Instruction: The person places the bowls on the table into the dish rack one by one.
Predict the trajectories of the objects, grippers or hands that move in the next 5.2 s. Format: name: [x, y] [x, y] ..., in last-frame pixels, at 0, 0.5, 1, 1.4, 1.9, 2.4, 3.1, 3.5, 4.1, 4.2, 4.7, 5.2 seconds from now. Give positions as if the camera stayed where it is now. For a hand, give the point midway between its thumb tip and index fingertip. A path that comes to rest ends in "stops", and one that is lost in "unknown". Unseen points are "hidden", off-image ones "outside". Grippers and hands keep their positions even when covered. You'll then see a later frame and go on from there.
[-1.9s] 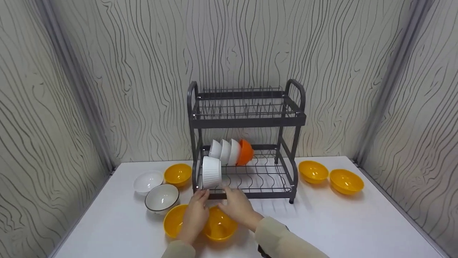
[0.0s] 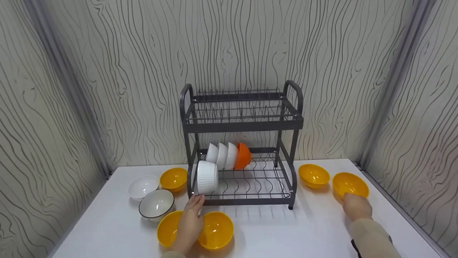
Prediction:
yellow plastic bowl: hidden hidden hidden [360, 185] [347, 169] [297, 168] [263, 189] [261, 193] [255, 191] [256, 191] [258, 190] [261, 177]
left hand: [207, 211] [208, 211] [208, 211] [208, 211] [210, 209] [241, 200] [254, 199] [252, 201] [247, 202] [248, 203] [248, 202] [249, 195]

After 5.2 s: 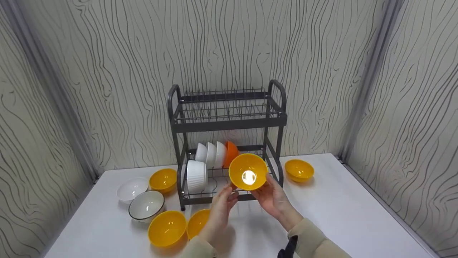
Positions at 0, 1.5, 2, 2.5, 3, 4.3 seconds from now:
yellow plastic bowl: [248, 172] [247, 152] [241, 151] stops
left hand: [238, 191] [246, 204] stops
right hand: [267, 178] [254, 160] [247, 158] [246, 160] [247, 162] [290, 171]

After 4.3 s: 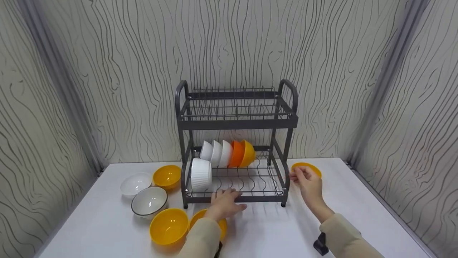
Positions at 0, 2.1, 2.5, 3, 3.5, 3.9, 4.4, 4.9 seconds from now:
yellow plastic bowl: [308, 169] [310, 168] [317, 164] [311, 160] [289, 158] [269, 163] [258, 169] [252, 172]
left hand: [249, 206] [249, 206] [249, 207] [248, 204] [256, 188] [258, 180] [252, 182] [246, 184]
right hand: [299, 175] [310, 189] [316, 185] [312, 184] [293, 182] [273, 187] [262, 194] [276, 177]

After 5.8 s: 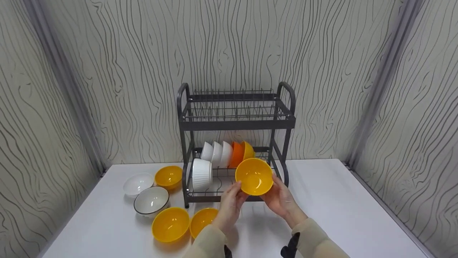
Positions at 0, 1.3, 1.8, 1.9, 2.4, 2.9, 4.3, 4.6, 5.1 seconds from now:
yellow plastic bowl: [254, 176] [264, 155] [264, 152] [264, 152] [261, 151] [259, 151] stops
left hand: [247, 186] [241, 200] stops
right hand: [272, 178] [275, 161] [272, 157] [271, 157] [270, 156] [265, 157] [263, 163] stops

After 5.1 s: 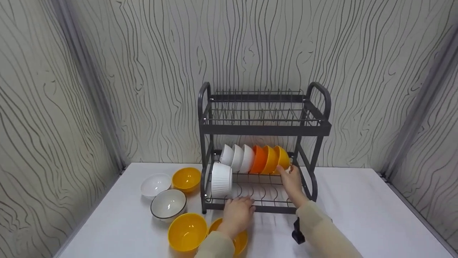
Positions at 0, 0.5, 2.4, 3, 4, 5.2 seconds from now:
yellow plastic bowl: [240, 241] [240, 241] [227, 233] [233, 238] [244, 214] [266, 199]
left hand: [260, 209] [260, 214] outside outside [265, 244] [273, 222]
right hand: [292, 172] [289, 190] unknown

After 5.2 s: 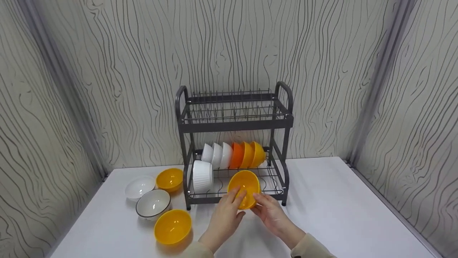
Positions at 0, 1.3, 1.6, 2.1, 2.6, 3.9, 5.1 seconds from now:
yellow plastic bowl: [244, 188] [270, 169] [270, 164] [268, 158] [269, 158] [268, 156] [266, 150]
left hand: [251, 207] [240, 199] stops
right hand: [258, 197] [277, 179] [274, 174] [273, 168] [272, 168] [272, 166] [272, 158]

